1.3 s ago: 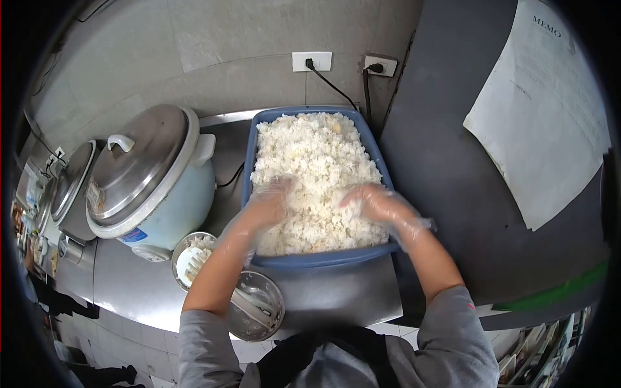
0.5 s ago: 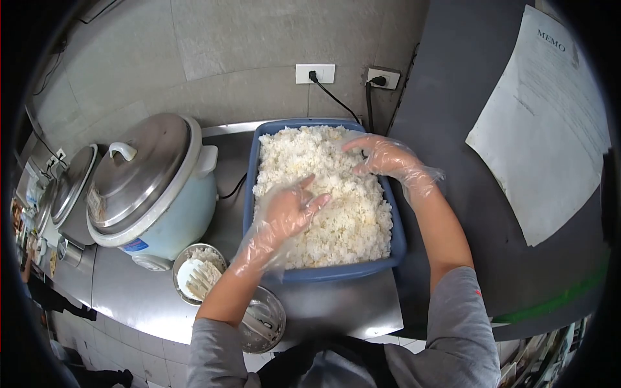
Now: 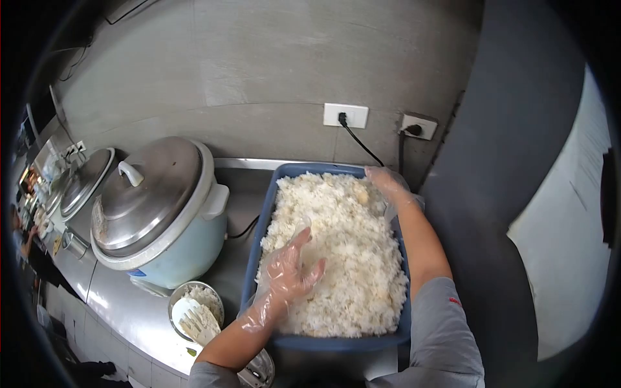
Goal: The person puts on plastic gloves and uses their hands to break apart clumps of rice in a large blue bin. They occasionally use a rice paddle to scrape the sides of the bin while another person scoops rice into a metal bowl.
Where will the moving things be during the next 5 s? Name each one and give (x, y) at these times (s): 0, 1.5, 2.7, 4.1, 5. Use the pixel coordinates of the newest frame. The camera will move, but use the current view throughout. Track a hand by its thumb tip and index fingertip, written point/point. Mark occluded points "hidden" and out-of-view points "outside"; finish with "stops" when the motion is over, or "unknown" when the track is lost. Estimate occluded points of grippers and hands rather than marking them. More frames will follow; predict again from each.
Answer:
cooked white rice: (332, 254) (330, 266) (324, 269) (327, 270) (329, 265)
left hand: (322, 261)/(306, 229) (345, 231)/(328, 201) (330, 229)/(331, 202) (334, 219)/(325, 196) (322, 228)/(322, 208)
right hand: (364, 170)/(364, 171) (355, 180)/(362, 197) (346, 200)/(352, 197) (342, 211)/(351, 209) (362, 242)/(345, 224)

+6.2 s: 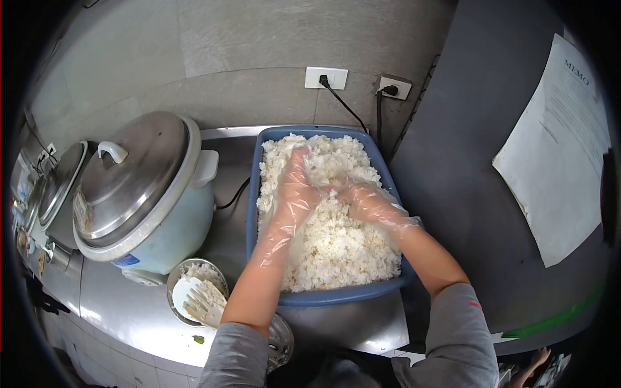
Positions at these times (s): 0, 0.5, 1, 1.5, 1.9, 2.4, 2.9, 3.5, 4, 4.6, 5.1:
cooked white rice: (329, 216) (328, 214) (329, 215) (329, 214) (328, 212) (342, 213) (343, 221) (332, 216) (330, 211) stops
left hand: (329, 184)/(312, 151) (332, 179)/(319, 146) (327, 177)/(325, 149) (314, 176)/(301, 176) (323, 187)/(302, 160) (340, 123)/(319, 140) (327, 168)/(314, 152) (306, 196)/(282, 188) (315, 195)/(285, 186) (306, 168)/(296, 161) (318, 154)/(300, 157)
right hand: (348, 208)/(337, 195) (325, 149)/(325, 147) (319, 149)/(342, 162) (337, 159)/(339, 157) (335, 182)/(345, 169) (348, 125)/(360, 140) (360, 205)/(346, 177) (345, 194)/(328, 188) (335, 146)/(341, 131) (342, 147)/(347, 136) (350, 119)/(346, 140)

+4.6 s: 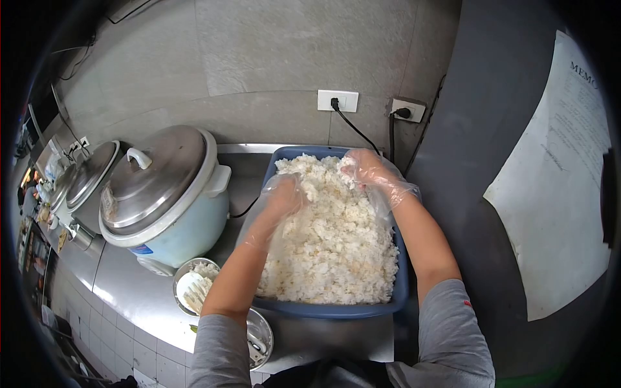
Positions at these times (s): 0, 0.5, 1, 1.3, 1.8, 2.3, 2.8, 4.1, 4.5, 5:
left hand: (308, 189)/(300, 181) (315, 177)/(301, 178) (292, 153)/(293, 165) (295, 163)/(291, 161) (306, 154)/(305, 155) (320, 164)/(323, 161) (322, 273)/(324, 238) (316, 162)/(308, 143) (294, 197)/(310, 159) (300, 215)/(301, 197)
right hand: (342, 170)/(350, 159) (348, 144)/(348, 163) (354, 151)/(365, 160) (351, 155)/(358, 164) (346, 150)/(341, 155) (337, 171)/(330, 159) (341, 270)/(334, 244) (336, 154)/(358, 156) (339, 199)/(325, 170) (332, 179)/(329, 173)

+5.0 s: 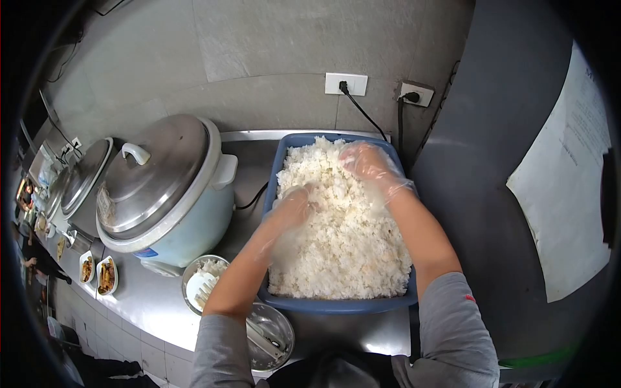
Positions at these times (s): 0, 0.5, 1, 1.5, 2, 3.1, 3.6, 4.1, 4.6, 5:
cooked white rice: (337, 222) (344, 222) (340, 221) (337, 223) (338, 223) (339, 222) (339, 221) (329, 227) (326, 229) (333, 228)
left hand: (314, 205)/(313, 185) (333, 177)/(328, 164) (329, 186)/(320, 178) (340, 182)/(321, 152) (332, 176)/(331, 163) (339, 215)/(331, 190) (325, 184)/(315, 170) (319, 190)/(304, 169) (335, 190)/(319, 167) (329, 175)/(318, 162)
right hand: (346, 165)/(342, 159) (361, 140)/(362, 132) (341, 130)/(352, 133) (337, 170)/(327, 164) (335, 162)/(348, 165) (372, 210)/(366, 190) (368, 184)/(374, 174) (334, 169)/(326, 152) (328, 190)/(315, 177) (341, 147)/(340, 142)

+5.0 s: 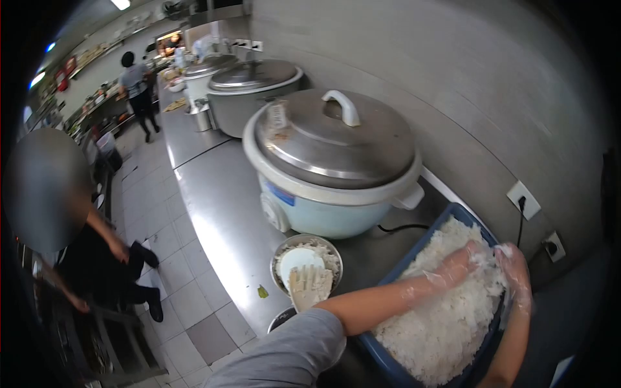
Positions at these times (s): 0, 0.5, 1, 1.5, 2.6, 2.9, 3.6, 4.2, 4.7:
cooked white rice: (442, 308) (446, 303) (439, 305) (446, 308) (451, 310) (445, 312) (440, 317) (446, 326) (450, 310)
left hand: (478, 269)/(478, 252) (462, 265)/(466, 253) (467, 276)/(468, 249) (472, 277)/(488, 248) (477, 285)/(483, 262) (455, 318)/(465, 306) (480, 304)/(478, 271) (465, 321)/(466, 295) (421, 343)/(457, 300)
right hand: (497, 254)/(498, 249) (497, 244)/(499, 267) (461, 246)/(465, 233) (480, 280)/(479, 265) (446, 327)/(458, 301) (468, 337)/(474, 322) (490, 316)/(495, 321) (469, 362)/(481, 353) (421, 369)/(459, 343)

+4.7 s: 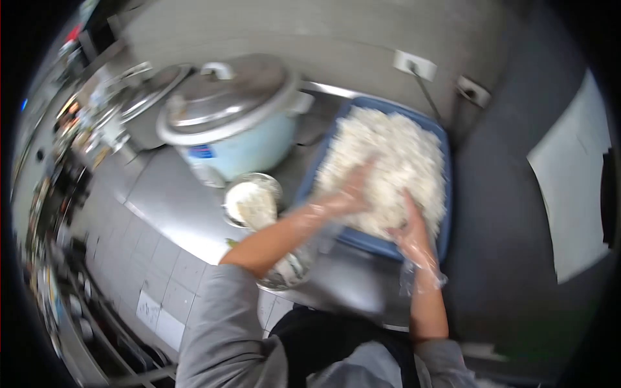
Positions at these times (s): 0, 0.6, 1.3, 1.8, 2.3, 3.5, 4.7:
cream forked rice paddle: (259, 212) (259, 212) (259, 212) (263, 222) (160, 185) (116, 124) hidden
white round rice scoop: (239, 199) (239, 199) (239, 199) (239, 199) (239, 199) hidden (238, 234)
left hand: (372, 208)/(376, 154) (398, 131)/(386, 124) (319, 154)/(331, 125) (156, 275)/(151, 260) (115, 277)/(114, 270) (90, 207)/(90, 205) (177, 252)/(175, 248)
right hand: (387, 229)/(405, 189) (424, 120)/(429, 128) (353, 189)/(352, 177) (271, 244)/(276, 221) (157, 219)/(162, 195) (110, 137)/(109, 135) (255, 252)/(261, 243)

